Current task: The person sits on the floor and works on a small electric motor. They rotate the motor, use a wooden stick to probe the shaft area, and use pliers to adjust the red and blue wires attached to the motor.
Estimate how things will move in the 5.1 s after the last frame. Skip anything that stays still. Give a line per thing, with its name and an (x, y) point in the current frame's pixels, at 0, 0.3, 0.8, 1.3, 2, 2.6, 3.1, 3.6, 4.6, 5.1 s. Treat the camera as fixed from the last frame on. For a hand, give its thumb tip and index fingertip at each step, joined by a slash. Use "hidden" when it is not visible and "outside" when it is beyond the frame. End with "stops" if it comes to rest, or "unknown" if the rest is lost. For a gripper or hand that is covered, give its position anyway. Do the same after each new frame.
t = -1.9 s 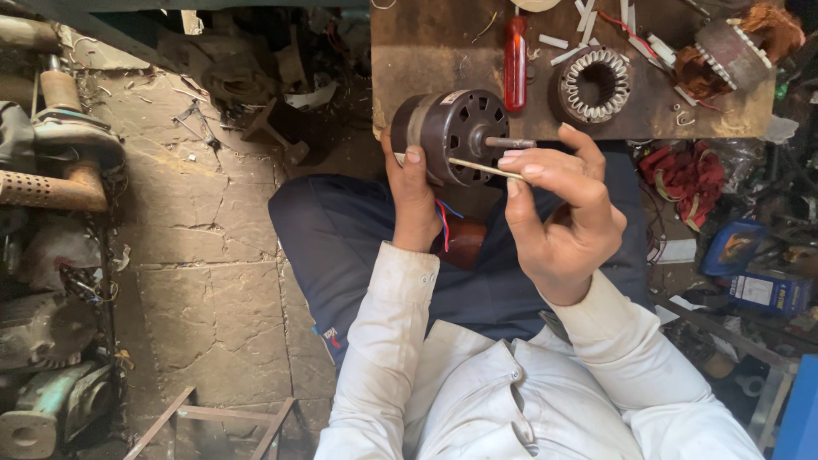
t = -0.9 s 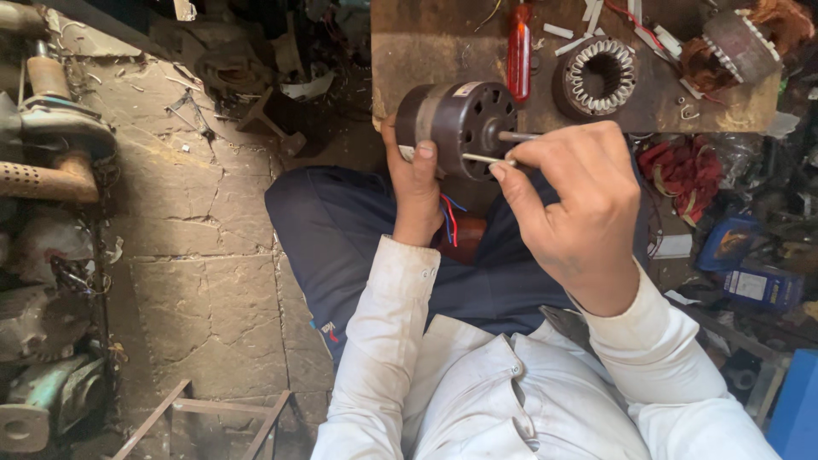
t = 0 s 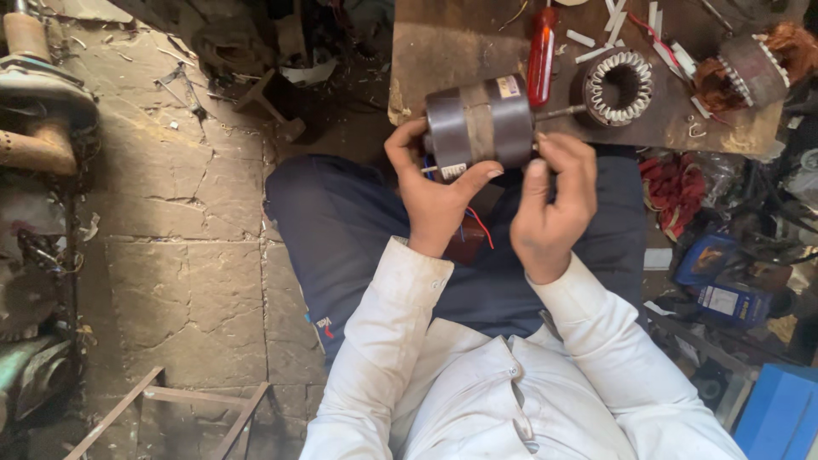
small dark electric motor with wires: (478, 125) (464, 126) (486, 128) (493, 96) (481, 153) (487, 124) (482, 109) (484, 99) stops
left hand: (497, 165)/(421, 122) (483, 172)/(404, 105) (511, 179)/(425, 105) (490, 190)/(424, 115) (486, 189)/(443, 98) (517, 174)/(460, 81) (502, 139)/(469, 58) (507, 126)/(464, 44) (505, 129)/(457, 43) (505, 127)/(458, 47)
right hand: (535, 158)/(542, 143) (527, 148)/(533, 141) (515, 173)/(545, 135) (471, 163)/(552, 44) (512, 182)/(480, 93) (679, 145)/(694, 135) (607, 164)/(614, 151) (531, 123)/(535, 109) (550, 120)/(543, 116) (528, 116)/(533, 110)

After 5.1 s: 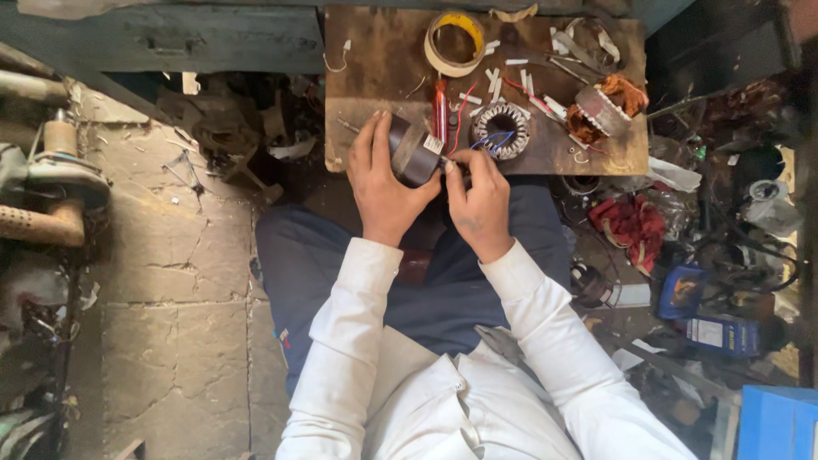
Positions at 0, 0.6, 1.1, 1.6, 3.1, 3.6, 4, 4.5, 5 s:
small dark electric motor with wires: (412, 149) (411, 149) (412, 149) (413, 148) (424, 141) stops
metal pliers with dark handles: (498, 342) (498, 342) (498, 342) (498, 342) (492, 197) (490, 207) (491, 202) (489, 193) (491, 190)
left hand: (437, 170)/(385, 113) (438, 168)/(389, 113) (438, 171)/(388, 113) (438, 168)/(393, 111) (451, 155)/(426, 119) (450, 155)/(428, 121) (449, 154)/(427, 121) (450, 152)/(428, 121) (453, 151)/(433, 122)
right hand: (451, 160)/(454, 155) (459, 149)/(447, 178) (454, 158)/(455, 161) (461, 152)/(452, 182) (517, 243)/(508, 210) (503, 262)/(491, 252) (517, 241)/(512, 230) (513, 234)/(509, 221) (517, 236)/(519, 202)

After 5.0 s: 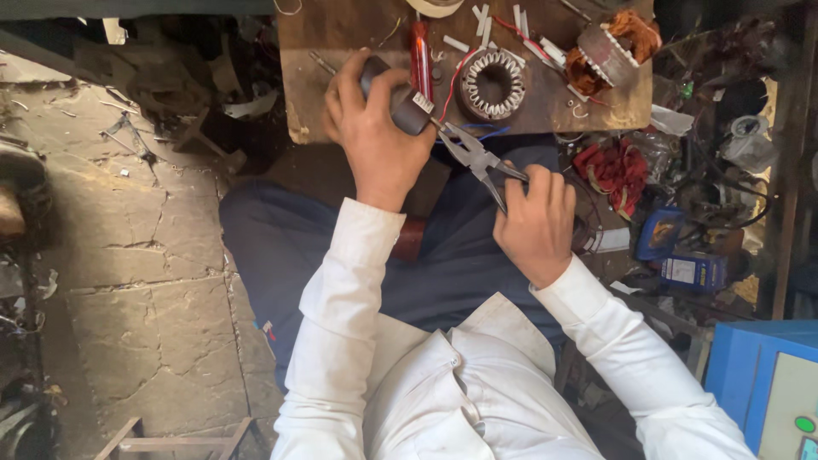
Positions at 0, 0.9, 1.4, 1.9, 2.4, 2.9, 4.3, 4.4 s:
small dark electric motor with wires: (397, 96) (406, 99) (402, 103) (400, 118) (398, 109) stops
metal pliers with dark handles: (479, 158) (485, 167) (474, 167) (477, 177) (477, 172) (471, 184) (472, 181) (473, 177)
left hand: (433, 111)/(408, 78) (441, 117)/(420, 91) (434, 128)/(418, 94) (434, 139)/(417, 108) (429, 134)/(414, 97) stops
right hand: (507, 204)/(509, 167) (511, 209)/(514, 200) (498, 212)/(504, 204) (508, 212)/(509, 185) (500, 216)/(502, 174) (490, 243)/(475, 246) (492, 243)/(479, 247) (490, 215)/(492, 206)

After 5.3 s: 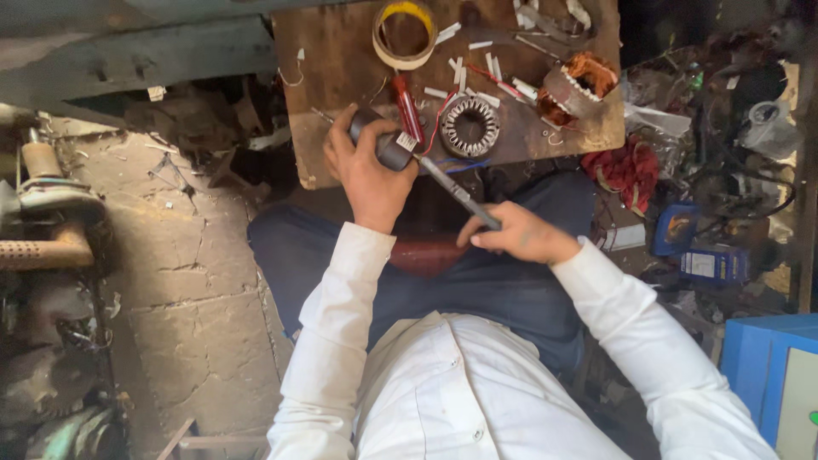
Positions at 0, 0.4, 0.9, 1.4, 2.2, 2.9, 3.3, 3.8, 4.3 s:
metal pliers with dark handles: (456, 192) (457, 194) (458, 190) (458, 191) (461, 183) (465, 176) (461, 185) (460, 189) (504, 167)
left hand: (414, 156)/(394, 129) (412, 157)/(394, 128) (412, 153)/(393, 126) (415, 150)/(393, 125) (419, 153)/(375, 96) (420, 155)/(381, 100) stops
right hand: (477, 245)/(466, 245) (479, 249)/(466, 256) (483, 236)/(474, 235) (476, 246)/(467, 248) (490, 227)/(491, 218) (495, 220)/(495, 203) (481, 239)/(465, 235) (481, 232)/(466, 215) (496, 217)/(488, 207)

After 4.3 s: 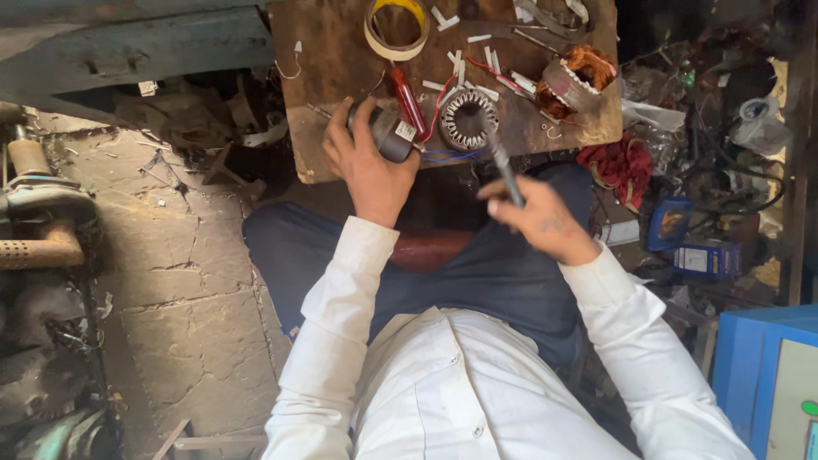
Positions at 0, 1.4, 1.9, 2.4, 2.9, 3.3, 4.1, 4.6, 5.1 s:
small dark electric motor with wires: (382, 130) (382, 134) (384, 138) (385, 138) (385, 136) (370, 138) (489, 257) (506, 267) (494, 261)
metal pliers with dark handles: (501, 160) (495, 82) stops
left hand: (413, 149)/(373, 97) (415, 154)/(370, 103) (414, 160)/(369, 103) (411, 158)/(368, 105) (411, 157)/(370, 103) (409, 166)/(346, 107) (493, 288)/(466, 199) (508, 301)/(482, 205) (496, 291)/(478, 205)
right hand: (493, 211)/(486, 201) (425, 137)/(429, 141) (421, 141)/(423, 153) (424, 127)/(420, 147) (429, 119)/(422, 159) (465, 212)/(460, 225) (498, 245)/(467, 215) (510, 240)/(495, 222) (493, 253)/(511, 223)

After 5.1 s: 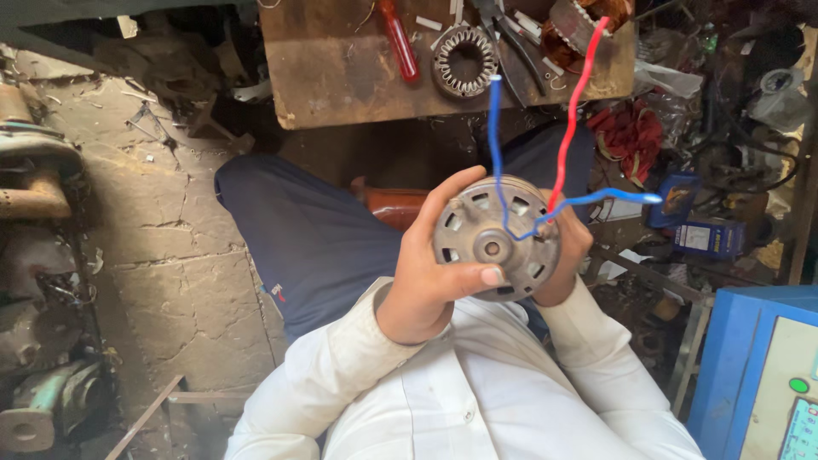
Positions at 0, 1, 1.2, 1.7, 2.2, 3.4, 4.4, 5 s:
small dark electric motor with wires: (495, 239) (369, 94) (367, 93) (370, 89) (365, 90) (366, 93) (369, 92) (371, 97)
left hand: (496, 277)/(481, 174) (402, 124)/(357, 61) (401, 123)/(358, 59) (402, 128)/(355, 55) (400, 115)/(353, 52) (398, 127)/(353, 55) (405, 127)/(356, 54) (404, 130)/(358, 59)
right hand: (493, 229)/(516, 196) (422, 100)/(428, 104) (419, 98)/(424, 100) (422, 88)/(418, 122) (409, 93)/(416, 99) (408, 90)/(414, 100) (413, 97)/(421, 100) (414, 111)/(419, 107)

